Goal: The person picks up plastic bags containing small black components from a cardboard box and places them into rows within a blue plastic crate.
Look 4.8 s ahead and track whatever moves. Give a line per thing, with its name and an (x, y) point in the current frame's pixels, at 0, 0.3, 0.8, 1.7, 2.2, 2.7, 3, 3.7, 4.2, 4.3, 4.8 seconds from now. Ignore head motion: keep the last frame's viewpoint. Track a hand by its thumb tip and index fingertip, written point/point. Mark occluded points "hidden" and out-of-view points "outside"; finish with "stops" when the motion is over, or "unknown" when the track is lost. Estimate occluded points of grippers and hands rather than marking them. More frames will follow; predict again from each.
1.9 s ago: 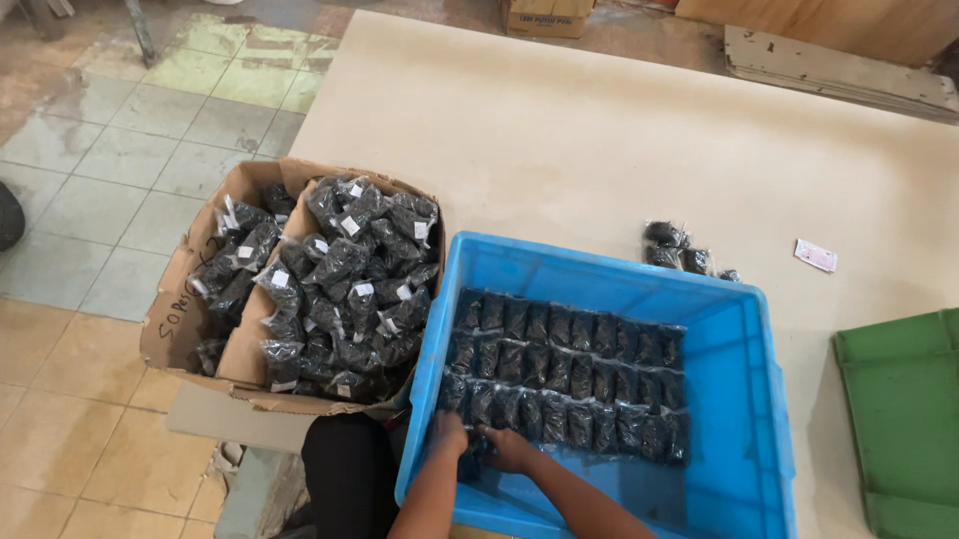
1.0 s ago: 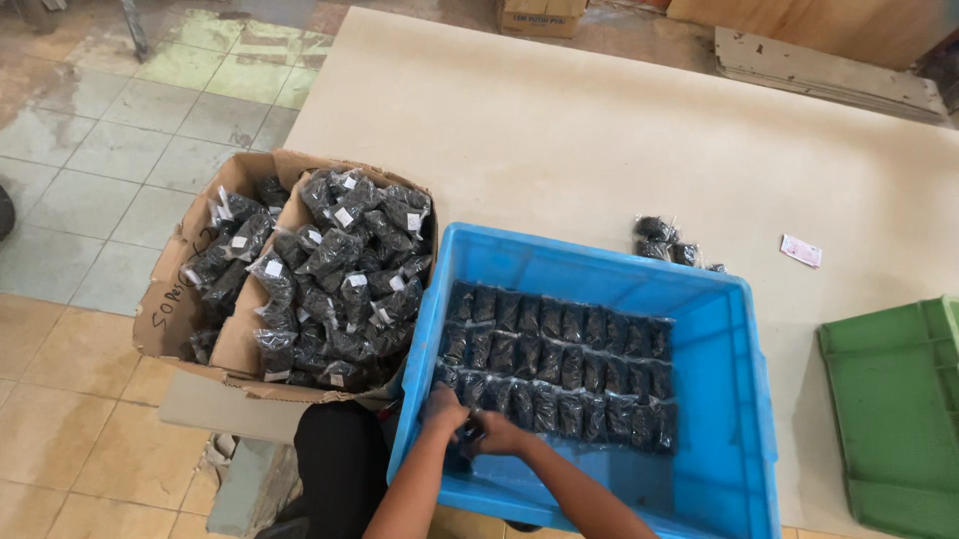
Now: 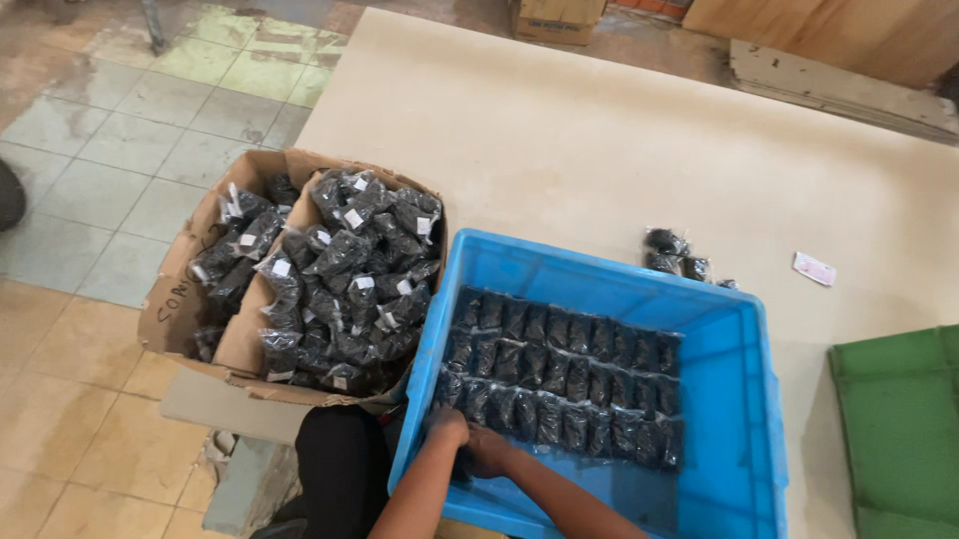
clear plastic bag of black components: hidden hidden hidden (386, 315) (400, 315) (525, 401) (532, 432) (552, 413) (553, 446) stops
left hand: (472, 437)/(456, 428) (470, 439)/(456, 429) (483, 429)/(473, 419) (395, 327)/(375, 305) (395, 337)/(377, 310) (495, 390)/(512, 398) (512, 418)/(530, 436) (533, 427)/(531, 394) (548, 452)/(556, 433) (553, 457)/(558, 433) (558, 448)/(557, 430)
right hand: (451, 468)/(432, 446) (476, 435)/(483, 437) (479, 431)/(462, 419) (397, 301)/(404, 303) (401, 332)/(420, 298) (543, 447)/(556, 400) (565, 462)/(558, 448) (581, 452)/(582, 465) (578, 439)/(561, 429) (578, 436)/(563, 433) (584, 431)/(571, 424)

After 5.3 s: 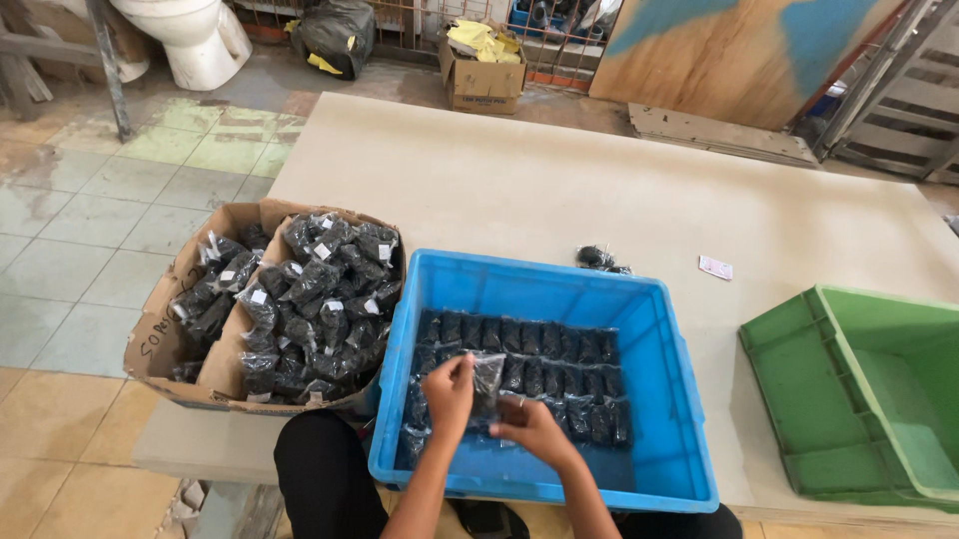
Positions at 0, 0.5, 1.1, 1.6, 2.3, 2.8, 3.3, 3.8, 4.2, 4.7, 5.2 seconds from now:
clear plastic bag of black components: (484, 385) (488, 383) (490, 377) (488, 392) (501, 403) (496, 410) (494, 408) (486, 418) (481, 426) (470, 448) (466, 458)
left hand: (472, 362)/(482, 373) (479, 363)/(481, 369) (458, 365)/(470, 383) (456, 371)/(467, 389) (499, 391)/(492, 380) (502, 408)/(484, 425) (496, 408)/(493, 420) (499, 427)/(489, 418) (498, 435)/(481, 426) (482, 461)/(473, 444) (468, 463)/(466, 437)
right hand: (490, 434)/(491, 402) (491, 427)/(497, 395) (516, 407)/(508, 405) (494, 439)/(513, 422) (495, 423)/(497, 415) (491, 435)/(495, 417) (487, 440)/(494, 413) (483, 451)/(516, 384) (480, 445)/(472, 407) (464, 470)/(453, 429) (451, 459)/(450, 416)

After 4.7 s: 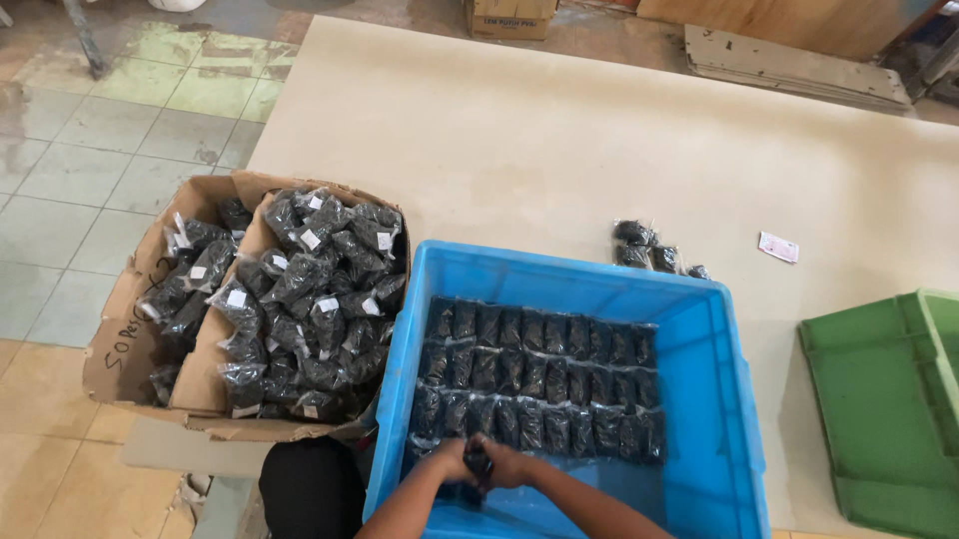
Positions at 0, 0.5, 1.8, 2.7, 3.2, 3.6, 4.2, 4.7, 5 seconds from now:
clear plastic bag of black components: (478, 463) (474, 463) hidden hidden hidden (465, 518) stops
clear bag of black components with white label: (378, 298) (378, 298) (357, 302) (342, 318) (445, 338) (531, 387) (525, 408) (520, 414) (533, 411)
left hand: (490, 494)/(482, 465) (475, 486)/(474, 453) (346, 309)/(329, 293) (336, 343)/(307, 298) (420, 383)/(406, 347) (525, 450)/(515, 405) (514, 448)/(516, 435) (513, 449)/(521, 438) (540, 457)/(539, 447)
right hand: (470, 506)/(459, 451) (456, 489)/(457, 431) (332, 312)/(326, 285) (314, 321)/(308, 288) (433, 352)/(442, 358) (547, 417)/(545, 427) (551, 442)/(548, 450) (545, 426)/(557, 458) (563, 426)/(583, 465)

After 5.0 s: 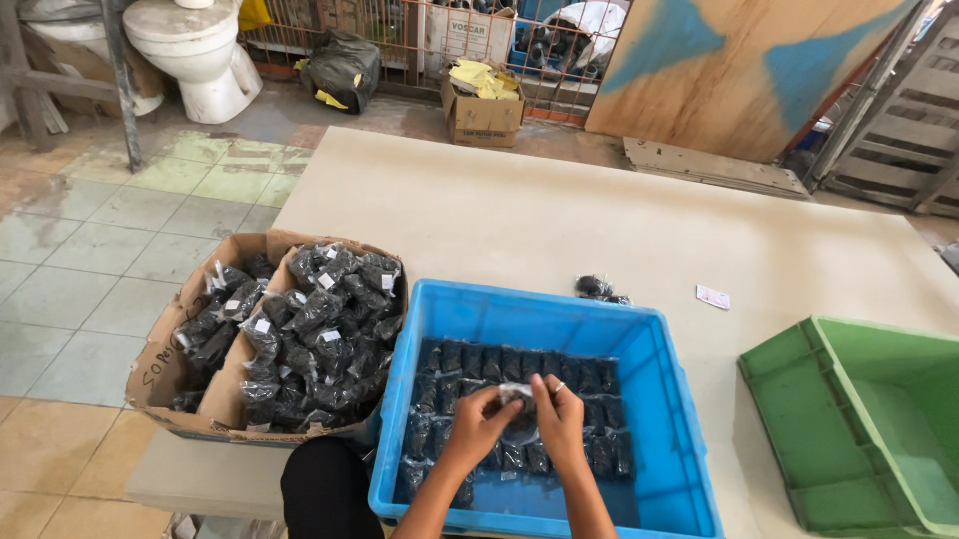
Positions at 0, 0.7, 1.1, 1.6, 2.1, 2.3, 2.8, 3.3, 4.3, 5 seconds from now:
clear bag of black components with white label: (517, 409) (514, 419) (502, 408) (498, 410) (489, 400) (487, 400) (484, 403) (501, 419) (492, 413) (497, 405)
left hand: (523, 410)/(521, 410) (511, 412)/(513, 416) (491, 397)/(495, 408) (504, 425)/(492, 404) (507, 425)/(484, 391) (503, 427)/(475, 392) (499, 427)/(489, 417) (511, 447)/(502, 424) (505, 431)/(502, 420) (507, 426)/(505, 413)
right hand: (539, 388)/(556, 418) (522, 420)/(557, 381) (502, 450)/(530, 401) (502, 453)/(536, 404) (504, 444)/(539, 399) (496, 445)/(541, 397) (497, 447)/(522, 400) (505, 429)/(538, 386) (497, 453)/(521, 409) (500, 451)/(525, 407)

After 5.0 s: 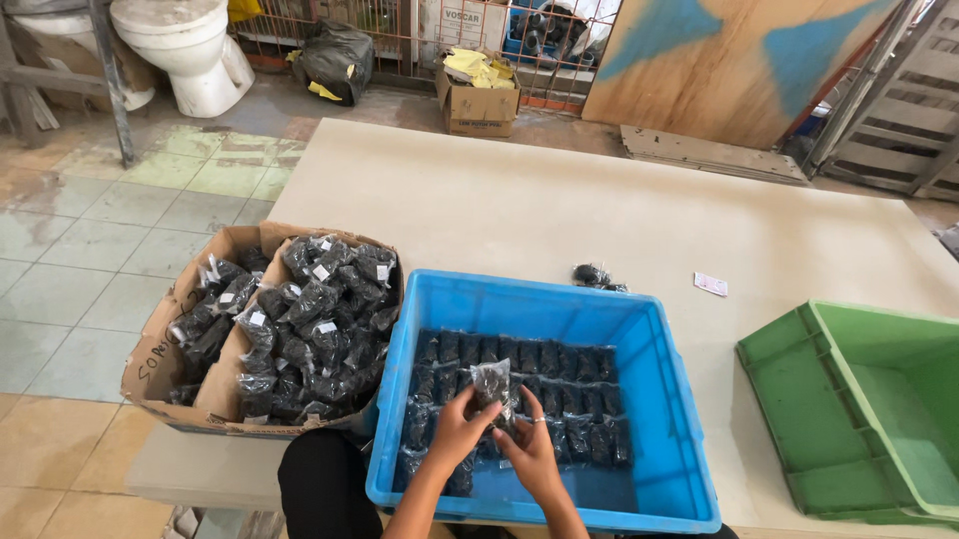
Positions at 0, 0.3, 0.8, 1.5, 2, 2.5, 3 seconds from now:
right hand: (497, 438)/(521, 395) (495, 437)/(527, 391) (495, 436)/(526, 391) (498, 433)/(520, 392) (494, 433)/(518, 388) (515, 429)/(529, 395) (504, 437)/(524, 403)

